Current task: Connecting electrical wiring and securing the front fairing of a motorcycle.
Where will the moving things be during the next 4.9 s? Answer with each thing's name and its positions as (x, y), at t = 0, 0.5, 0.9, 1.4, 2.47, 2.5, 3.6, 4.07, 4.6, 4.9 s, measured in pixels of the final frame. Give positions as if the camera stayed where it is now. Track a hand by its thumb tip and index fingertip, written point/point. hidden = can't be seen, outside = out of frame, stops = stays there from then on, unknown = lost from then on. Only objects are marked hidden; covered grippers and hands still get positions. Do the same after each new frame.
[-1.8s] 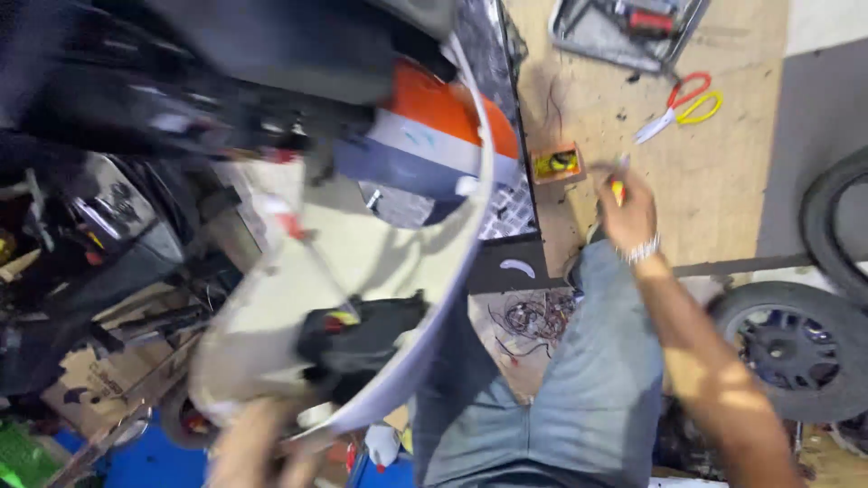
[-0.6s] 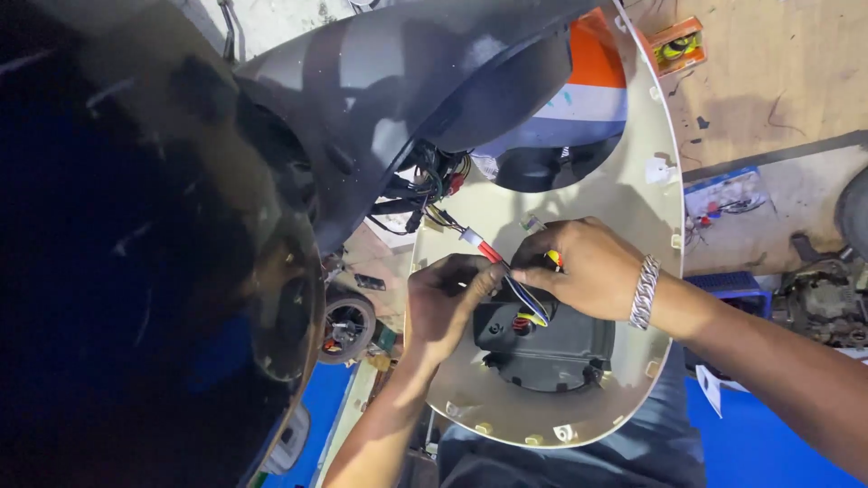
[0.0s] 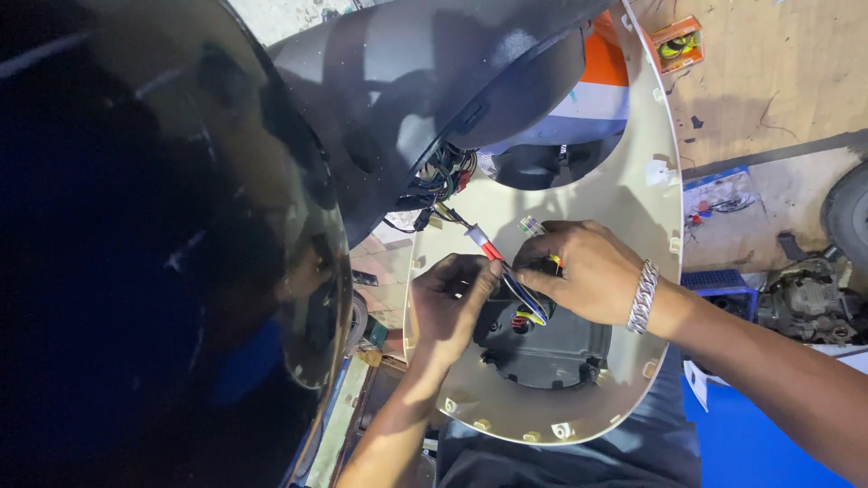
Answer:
orange-red lighter: (555, 262) (551, 264) (550, 270) (541, 275) hidden hidden (504, 249) (534, 242) (510, 239) (520, 240)
wire bundle with red sleeves: (502, 264) (500, 265) (500, 267) (494, 275) (507, 234) (506, 235) (498, 221) (499, 217) stops
left hand: (501, 261)/(494, 272) (498, 259)/(492, 260) (500, 258)/(486, 243) (502, 269)/(502, 282) (490, 265)/(491, 260) (489, 266)/(490, 260) (474, 270)/(477, 268) stops
right hand: (515, 270)/(511, 262) (518, 271)/(509, 262) (513, 281)/(513, 272) (508, 287)/(511, 276) (466, 253)/(487, 248) (466, 254)/(487, 249) (466, 287)/(494, 257) (521, 274)/(538, 241) (500, 256)/(506, 229) (500, 260)/(510, 235)

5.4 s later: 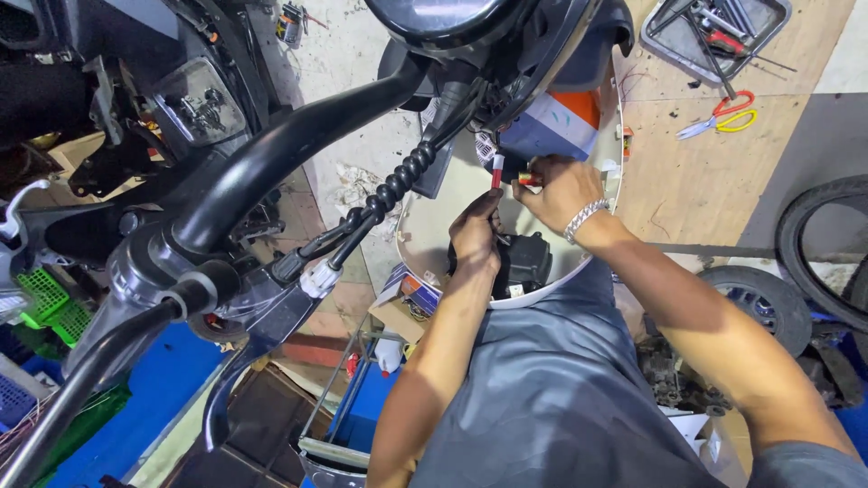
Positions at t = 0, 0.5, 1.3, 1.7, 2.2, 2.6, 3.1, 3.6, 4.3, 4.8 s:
orange-red lighter: (529, 179) (534, 169) (550, 167) (552, 171) (557, 171) (558, 171) (557, 173) (557, 168) stops
wire bundle with red sleeves: (496, 184) (497, 185) (520, 188) (520, 190) (521, 189) stops
left hand: (499, 190)/(498, 192) (500, 190)/(498, 194) (511, 161)/(508, 161) (513, 159)/(514, 163) (515, 158)/(516, 164) (516, 158)/(518, 163) stops
right hand: (515, 190)/(534, 183) (509, 182)/(522, 182) (520, 187)/(527, 180) (528, 191)/(534, 180) (524, 189)/(530, 179) (523, 189)/(531, 180) (526, 191)/(533, 181) (529, 185)/(537, 176) stops

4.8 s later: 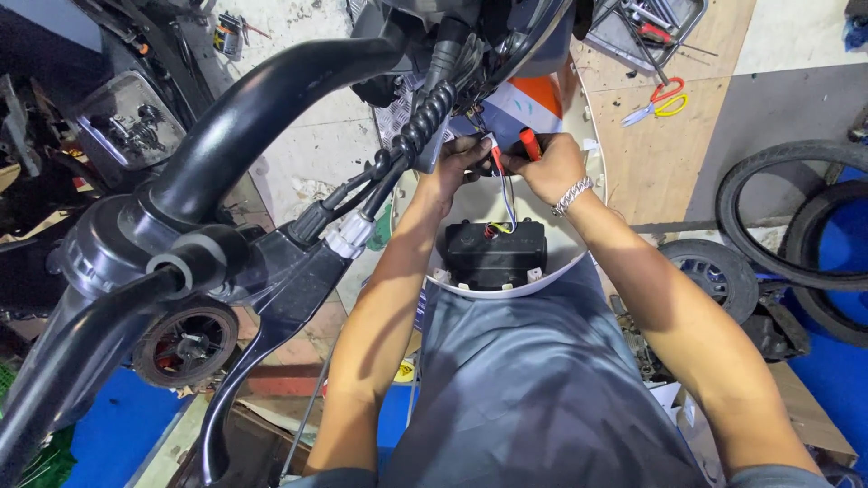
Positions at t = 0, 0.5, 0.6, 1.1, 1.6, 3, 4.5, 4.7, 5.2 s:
orange-red lighter: (530, 145) (529, 160) (532, 162) (516, 147) (516, 147) (541, 205) (541, 209) (545, 202) (558, 184)
wire bundle with red sleeves: (500, 171) (501, 173) (502, 173) (506, 179) (507, 180) (511, 226) (504, 227) (509, 222) (524, 205)
left hand: (493, 141)/(490, 143) (493, 142)/(490, 140) (493, 141)/(491, 139) (498, 139)/(496, 141) (499, 135)/(492, 145) (503, 227)/(499, 215) (503, 232)/(495, 219) (517, 249)/(512, 233) (529, 225)/(522, 209)
right hand: (505, 162)/(513, 153) (513, 178)/(521, 173) (512, 182)/(521, 176) (497, 166)/(506, 165) (493, 159)/(506, 160) (518, 226)/(525, 217) (507, 234)/(513, 219) (509, 229)/(517, 214) (521, 210)/(535, 195)

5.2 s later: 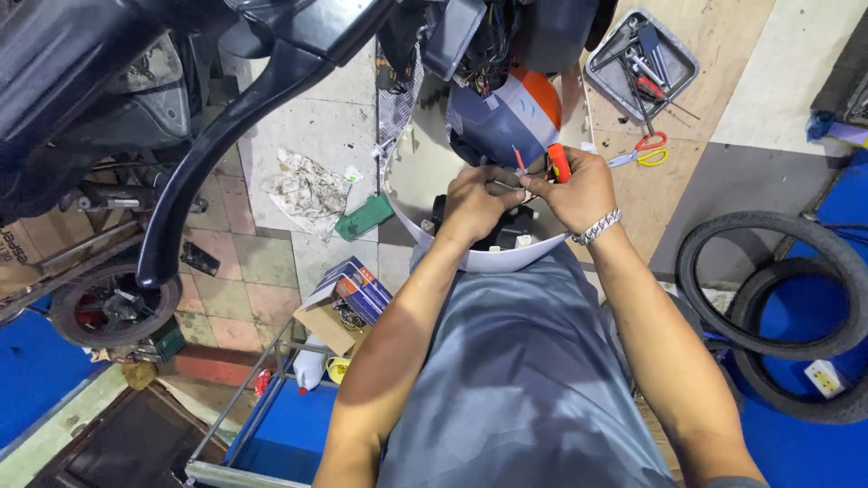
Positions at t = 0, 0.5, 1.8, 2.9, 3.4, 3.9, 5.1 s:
orange-red lighter: (559, 163) (562, 163) (563, 160) (561, 160) (563, 159) (563, 159) (541, 158)
left hand: (523, 200)/(518, 186) (512, 184)/(514, 177) stops
right hand: (519, 182)/(534, 171) (522, 178)/(537, 164) (520, 172)/(527, 164) (519, 171)/(526, 163) (519, 171)/(528, 163) (521, 169)/(528, 162) (525, 169)/(550, 163)

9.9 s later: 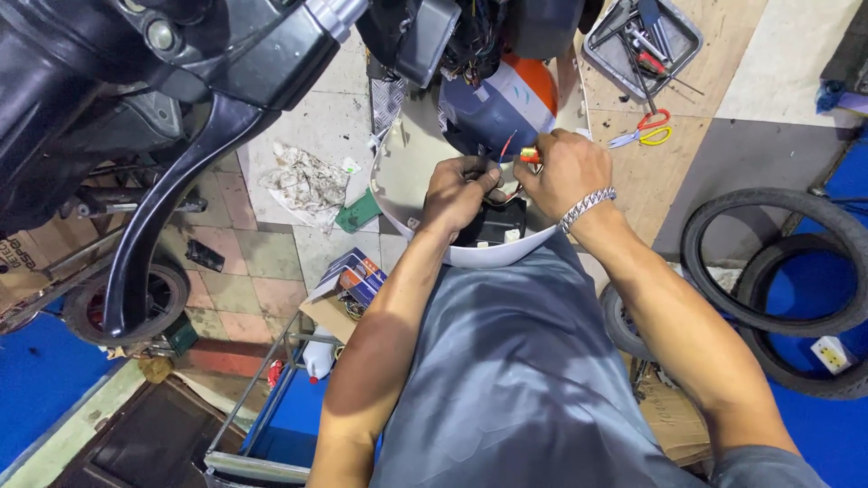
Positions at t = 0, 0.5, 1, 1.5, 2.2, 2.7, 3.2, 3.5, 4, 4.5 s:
orange-red lighter: (530, 156) (530, 153) (540, 131) (532, 153) (574, 159) (571, 139) (597, 135) (598, 147) (589, 151) (585, 153)
wire bundle with red sleeves: (499, 169) (500, 171) (500, 170) (504, 169) (498, 190) (531, 178) (533, 160) stops
left hand: (499, 172)/(499, 168) (499, 171)/(497, 167) (498, 172)/(498, 168) (504, 174)/(501, 168) (485, 173)/(480, 160) (525, 183)/(524, 180) (534, 166)/(533, 160) (536, 159)/(533, 152) stops
right hand: (516, 168)/(541, 163) (516, 167)/(536, 161) (531, 151)/(548, 138) (516, 161)/(542, 158) (571, 170)/(571, 156) (541, 141)/(548, 156) (553, 127)/(557, 134) (560, 139)/(564, 147) (550, 140)/(563, 163) (549, 145)/(561, 167)

